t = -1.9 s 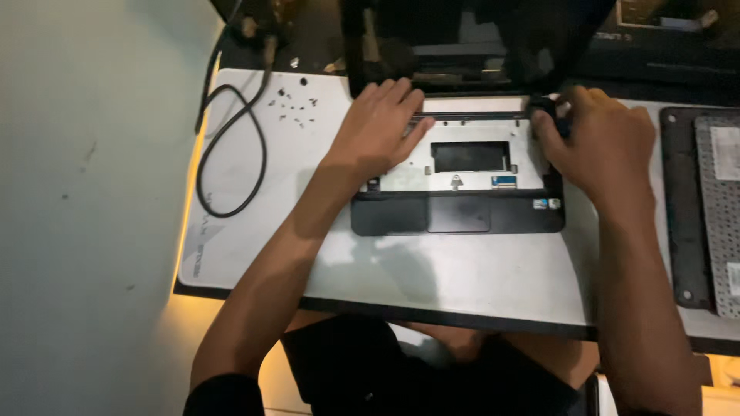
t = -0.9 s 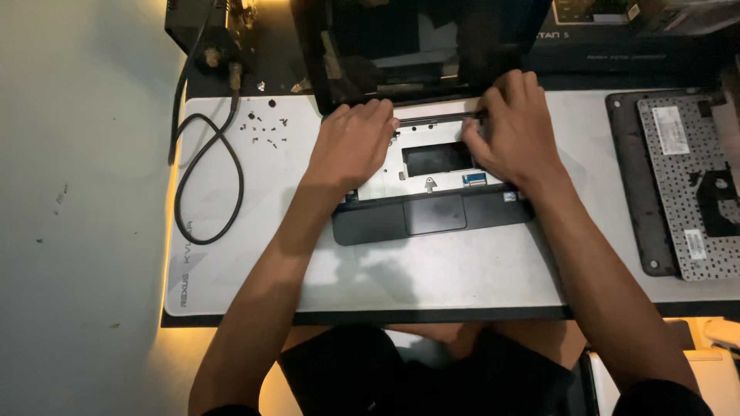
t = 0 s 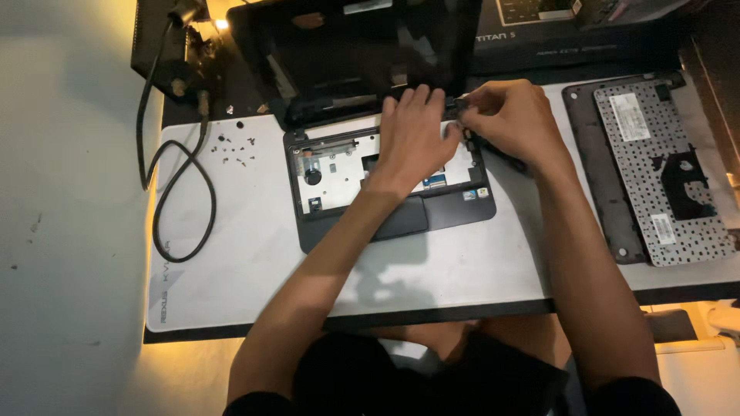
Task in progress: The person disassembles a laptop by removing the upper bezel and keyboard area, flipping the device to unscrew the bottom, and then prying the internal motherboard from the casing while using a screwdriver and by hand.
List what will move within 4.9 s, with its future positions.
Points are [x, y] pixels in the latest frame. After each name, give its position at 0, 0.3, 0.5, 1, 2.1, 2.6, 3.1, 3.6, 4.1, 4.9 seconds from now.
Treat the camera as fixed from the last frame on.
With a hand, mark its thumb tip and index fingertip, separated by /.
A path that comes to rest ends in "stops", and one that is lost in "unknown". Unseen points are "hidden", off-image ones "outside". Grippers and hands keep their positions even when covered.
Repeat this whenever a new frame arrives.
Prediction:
small blue HP laptop: [385, 144] [389, 145] [389, 146] [389, 148] [376, 143] [370, 136] [371, 138] [369, 138] [370, 138] hidden
blue and black screwdriver: [502, 154] [502, 154] [502, 154] hidden [509, 141] hidden hidden hidden hidden [523, 157]
left hand: [452, 126]/[441, 100] [452, 116]/[444, 118] [454, 117]/[446, 120] [457, 122]/[450, 125] [435, 101]/[427, 112] [428, 98]/[419, 100] stops
right hand: [467, 116]/[464, 102] [477, 113]/[464, 107] [468, 108]/[472, 114] [463, 108]/[479, 126] [477, 151]/[484, 125] [462, 105]/[462, 114] [453, 107]/[449, 101] [451, 101]/[448, 90] [454, 99]/[450, 93] [485, 129]/[492, 112]

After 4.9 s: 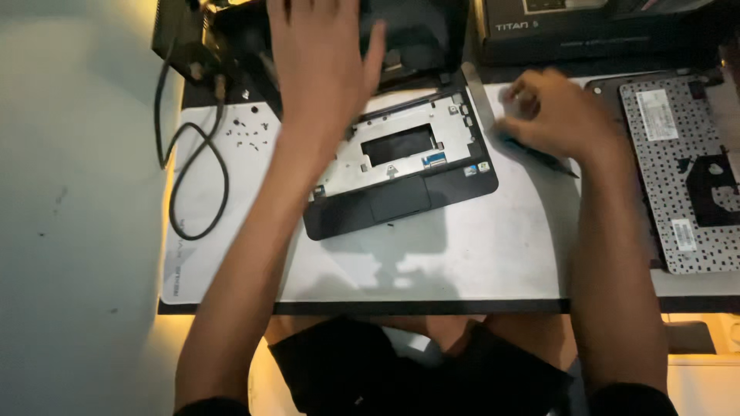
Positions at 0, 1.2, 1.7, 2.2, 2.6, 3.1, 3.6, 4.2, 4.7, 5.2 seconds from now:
small blue HP laptop: hidden [390, 157] [387, 158] [399, 142] [358, 139] [364, 143] stops
blue and black screwdriver: [534, 153] [486, 97] [488, 101] [496, 92] [484, 116] [511, 116] [508, 120] stops
right hand: [496, 121]/[505, 104] [462, 109]/[485, 115] [458, 117]/[478, 112] [464, 102]/[481, 110] [458, 129]/[474, 135] [468, 148]/[506, 131] [470, 154]/[506, 136] [470, 154]/[510, 136] [473, 154]/[508, 138] [478, 146]/[503, 139]

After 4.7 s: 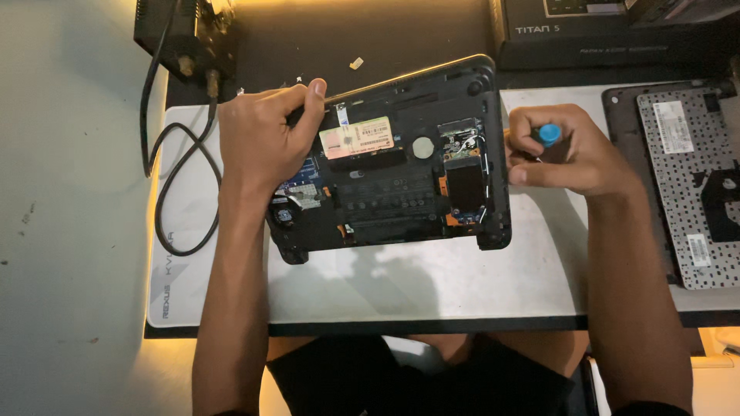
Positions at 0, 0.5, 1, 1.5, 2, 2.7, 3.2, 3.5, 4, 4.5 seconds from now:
small blue HP laptop: [387, 162] [388, 162] [389, 164] [389, 165] [387, 164] [386, 160] [387, 153] [387, 145] stops
left hand: [317, 83]/[293, 133] [320, 85]/[297, 132] [323, 88]/[300, 130] [323, 87]/[299, 132] [321, 88]/[297, 134] [311, 82]/[289, 133] [296, 76]/[282, 130] [285, 72]/[274, 131] [281, 70]/[270, 129] [288, 73]/[281, 121]
right hand: [508, 173]/[549, 158] [516, 165]/[542, 158] [509, 163]/[535, 160] [510, 160]/[534, 160] [512, 165]/[540, 159] [507, 160]/[540, 153] [502, 152]/[545, 146] [498, 161]/[545, 146] [496, 153]/[546, 141] [497, 152]/[542, 140]

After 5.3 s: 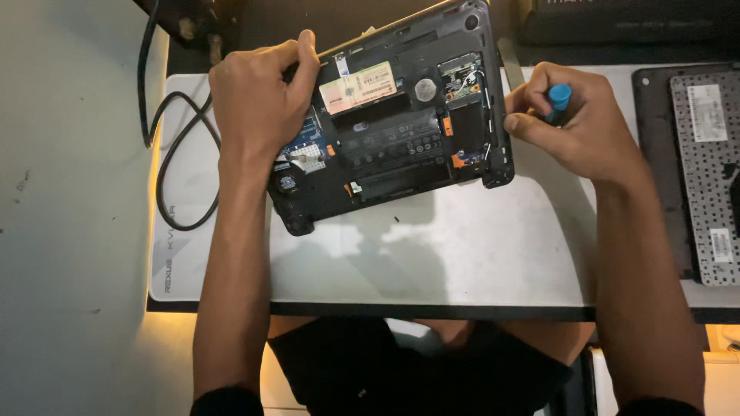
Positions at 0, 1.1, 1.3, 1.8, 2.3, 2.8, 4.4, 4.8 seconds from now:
small blue HP laptop: [388, 118] [406, 98] [428, 99] [407, 173] [391, 190] [384, 192] [411, 148] [400, 138]
blue and black screwdriver: [556, 103] [573, 108] [568, 106] [568, 156] [471, 262] [476, 265] [643, 82] [555, 90]
left hand: [307, 36]/[289, 91] [290, 33]/[278, 104] [394, 57]/[322, 123] [417, 239]/[372, 196] [405, 261]/[372, 211] [360, 265]/[235, 194] [446, 147]/[442, 125] [461, 108]/[464, 102]
right hand: [512, 119]/[550, 119] [509, 114]/[545, 99] [507, 112]/[542, 121] [520, 168]/[494, 151] [412, 261]/[402, 200] [412, 253]/[401, 206] [612, 48]/[626, 79] [528, 96]/[528, 79]

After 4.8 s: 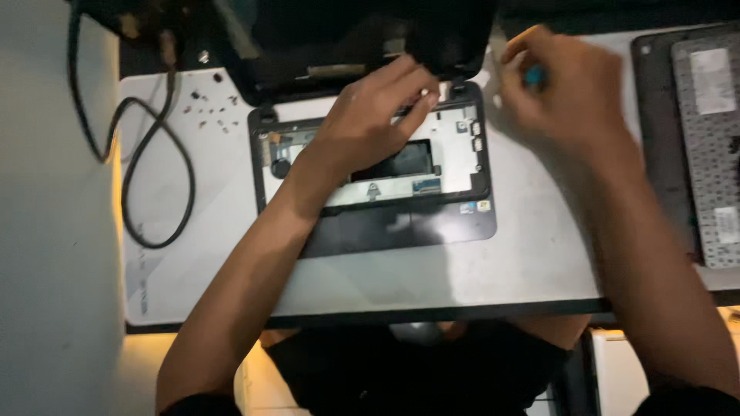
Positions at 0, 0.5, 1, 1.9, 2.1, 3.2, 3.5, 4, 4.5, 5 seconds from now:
small blue HP laptop: [370, 139] [367, 137] [361, 135] [374, 140] [370, 135] [363, 132] [363, 134] [365, 134] [365, 134] [359, 125]
blue and black screwdriver: [534, 79] [521, 109] [514, 104] [571, 188] stops
flat metal pry tool: [498, 55] [498, 55] [498, 55] [501, 63] [501, 64] [486, 89] [482, 92] [485, 93] [487, 92] [479, 90]
left hand: [434, 102]/[437, 95] [436, 118]/[437, 91] [425, 96]/[423, 96] [458, 137]/[444, 119] [453, 124]/[437, 112] [428, 95]/[429, 97] [432, 98]/[429, 101] [436, 102]/[432, 101] [432, 99]/[433, 103] [423, 82]/[422, 85]
right hand: [507, 82]/[506, 62] [475, 126]/[486, 121] [464, 121]/[474, 106] [505, 78]/[511, 85] [505, 81]/[510, 69] [492, 91]/[488, 95] [485, 81]/[507, 112] [486, 95]/[496, 115] [486, 82]/[513, 115] [484, 86]/[493, 119]

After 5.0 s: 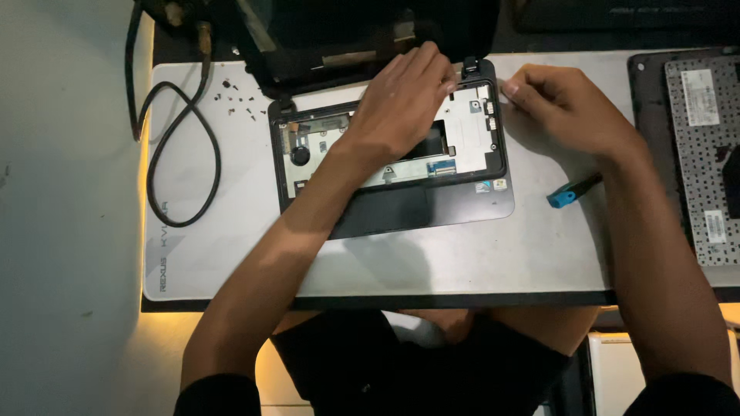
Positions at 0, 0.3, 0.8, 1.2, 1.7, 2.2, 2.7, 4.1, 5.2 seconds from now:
small blue HP laptop: [387, 118] [387, 117] [387, 117] [400, 112] [424, 113] [428, 110] [438, 111] [392, 129] [379, 132]
flat metal pry tool: [502, 90] [504, 91] [502, 87] [522, 81] [525, 96] [512, 91] [538, 83] [504, 126] [500, 173]
left hand: [450, 81]/[448, 84] [452, 80]/[447, 82] [453, 81]/[449, 81] [465, 77]/[457, 87] [470, 86]/[469, 90] [468, 80]/[467, 85] [474, 75]/[461, 82] [459, 97]/[449, 102] [456, 99]/[438, 104]
right hand: [506, 87]/[512, 118] [508, 86]/[508, 115] [507, 78]/[514, 108] [526, 74]/[522, 104] [530, 84]/[523, 117] [521, 81]/[513, 115] [546, 78]/[521, 104] [493, 117]/[510, 141] [497, 171]/[512, 203]

